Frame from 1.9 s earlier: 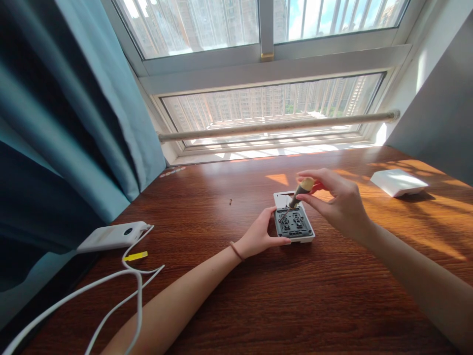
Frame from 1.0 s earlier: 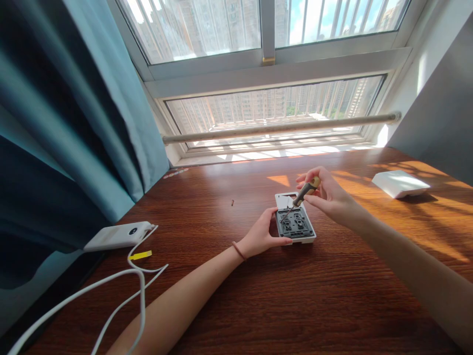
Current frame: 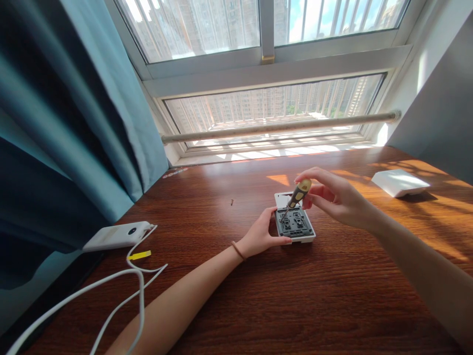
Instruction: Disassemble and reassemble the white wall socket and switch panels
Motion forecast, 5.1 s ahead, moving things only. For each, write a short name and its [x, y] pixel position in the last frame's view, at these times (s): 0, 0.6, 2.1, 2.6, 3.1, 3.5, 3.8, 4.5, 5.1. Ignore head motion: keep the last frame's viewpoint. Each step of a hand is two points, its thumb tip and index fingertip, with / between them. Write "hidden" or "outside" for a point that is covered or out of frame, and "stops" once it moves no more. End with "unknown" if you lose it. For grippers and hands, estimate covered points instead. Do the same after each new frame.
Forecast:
yellow and black screwdriver: [298, 195] [303, 192] [304, 189] [306, 199] [297, 191] [302, 196] [301, 193] [308, 196] [308, 198]
right hand: [306, 198]/[297, 185] [301, 195]/[300, 183] [301, 195]/[304, 178] [298, 196]/[303, 191] [306, 191]/[299, 177] [297, 197]/[303, 185] [300, 198]/[301, 186] [300, 190]/[311, 182] [300, 196]/[306, 185]

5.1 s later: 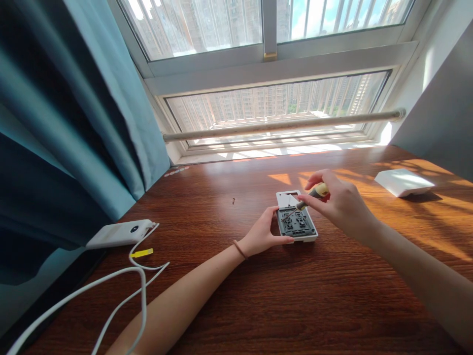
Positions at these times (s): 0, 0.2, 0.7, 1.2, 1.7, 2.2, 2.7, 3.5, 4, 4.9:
yellow and black screwdriver: [310, 197] [308, 193] [309, 193] [303, 193] [304, 194] [307, 190] [309, 190] [330, 181] [316, 229] [312, 230]
left hand: [294, 242]/[286, 209] [294, 243]/[286, 209] [294, 243]/[286, 208] [294, 243]/[287, 209] [294, 243]/[286, 208] [295, 243]/[286, 209] [294, 243]/[286, 209] [294, 244]/[284, 206] [284, 219]/[284, 218] [285, 222]/[284, 223]
right hand: [302, 195]/[309, 184] [304, 197]/[305, 183] [306, 191]/[308, 177] [303, 196]/[302, 184] [307, 199]/[305, 180] [302, 195]/[308, 181] [305, 195]/[305, 175] [335, 179]/[333, 164] [307, 240]/[301, 223] [311, 238]/[301, 226]

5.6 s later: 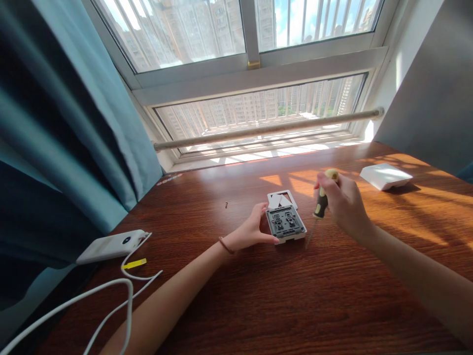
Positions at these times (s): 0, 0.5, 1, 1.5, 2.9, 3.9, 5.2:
yellow and black screwdriver: [323, 199] [293, 193] [274, 205] [275, 192] [267, 190] [266, 185] [274, 197]
left hand: [279, 243]/[274, 205] [281, 245]/[276, 207] [282, 246]/[276, 206] [275, 197]/[283, 182] [287, 202]/[278, 201] [274, 197]/[276, 193] [286, 209]/[282, 203]
right hand: [314, 178]/[316, 194] [289, 181]/[296, 191] [271, 213]/[277, 201] [277, 202]/[278, 192] [288, 244]/[277, 207] stops

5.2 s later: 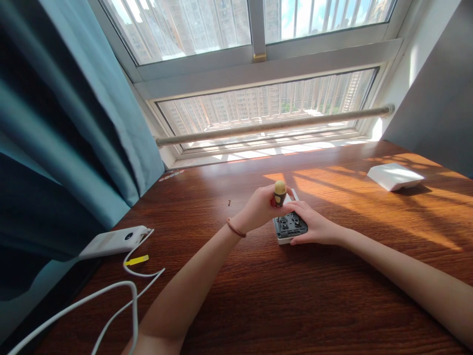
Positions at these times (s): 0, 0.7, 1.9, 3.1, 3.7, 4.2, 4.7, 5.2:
yellow and black screwdriver: [280, 195] [279, 184] [264, 189] [298, 191] [299, 191] [299, 202] [301, 196] [298, 193]
left hand: [293, 209]/[289, 202] [289, 202]/[285, 198] [291, 204]/[285, 203] [287, 251]/[275, 200] [287, 244]/[280, 208] [289, 243]/[282, 209] stops
right hand: [293, 244]/[282, 207] [294, 245]/[282, 207] [294, 244]/[282, 207] [288, 192]/[294, 192] [289, 197]/[293, 193] [290, 208]/[299, 201] [295, 205]/[296, 200] [293, 206]/[291, 200]

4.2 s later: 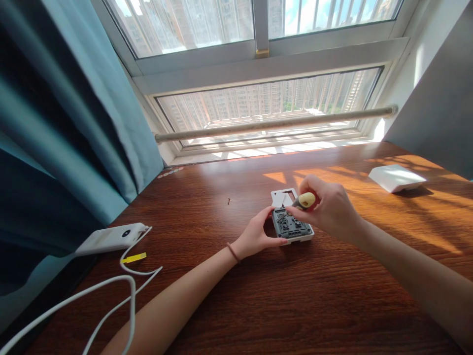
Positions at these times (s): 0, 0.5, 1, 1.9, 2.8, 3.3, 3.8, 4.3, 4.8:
yellow and black screwdriver: [301, 202] [303, 196] [300, 193] [304, 196] [305, 198] [304, 192] [298, 196] [294, 194] [291, 191]
right hand: [292, 208]/[301, 201] [297, 205]/[298, 200] [294, 206]/[292, 200] [290, 198]/[305, 205] [286, 202]/[295, 199] [290, 199]/[302, 182] [292, 204]/[299, 187] [295, 198]/[294, 182] [297, 197]/[292, 176]

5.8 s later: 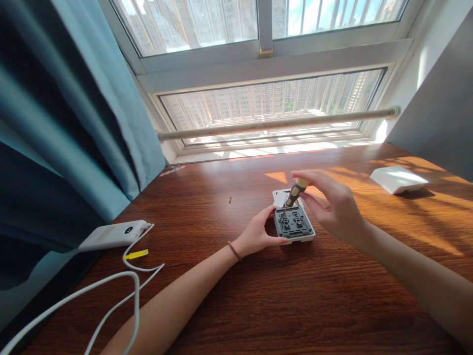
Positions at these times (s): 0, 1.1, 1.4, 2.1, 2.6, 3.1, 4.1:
yellow and black screwdriver: [295, 192] [297, 191] [305, 191] stops
right hand: [303, 194]/[292, 178] [306, 188]/[299, 174] [296, 195]/[311, 177] [298, 198]/[299, 182] [298, 192]/[300, 176] [302, 191]/[308, 178] [299, 195]/[305, 178]

